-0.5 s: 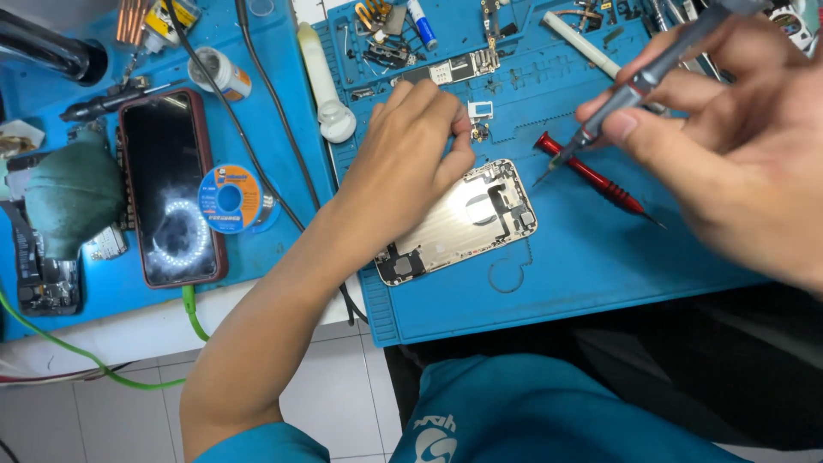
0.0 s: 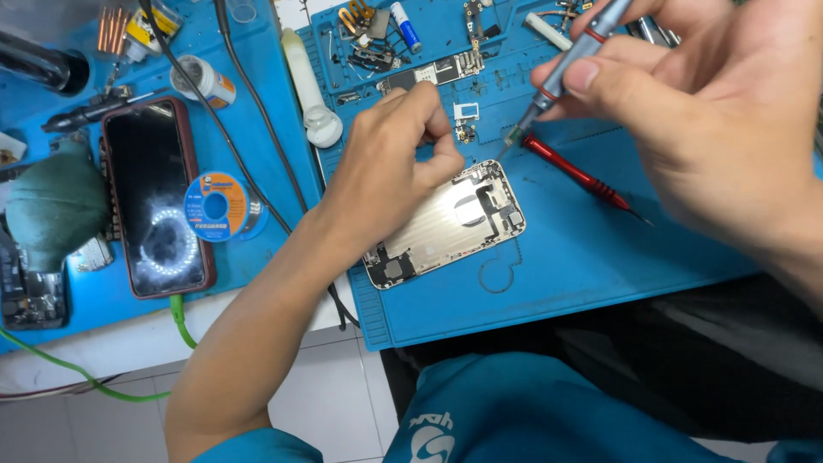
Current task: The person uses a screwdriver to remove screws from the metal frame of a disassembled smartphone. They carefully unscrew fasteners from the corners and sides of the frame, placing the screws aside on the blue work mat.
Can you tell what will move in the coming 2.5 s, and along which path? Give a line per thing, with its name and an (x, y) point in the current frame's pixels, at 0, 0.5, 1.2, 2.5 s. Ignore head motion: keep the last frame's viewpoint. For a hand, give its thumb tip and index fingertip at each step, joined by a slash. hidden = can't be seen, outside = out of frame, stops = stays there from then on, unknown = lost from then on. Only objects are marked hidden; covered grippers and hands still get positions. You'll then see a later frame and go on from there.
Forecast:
gray precision screwdriver: (580, 53) (582, 37) (625, 66) (657, 164)
left hand: (440, 143)/(432, 145) (446, 125)/(451, 110) (443, 127)/(451, 95) (505, 198)/(508, 114)
right hand: (576, 71)/outside (573, 62)/outside (588, 106)/(660, 13) (608, 182)/(638, 119)

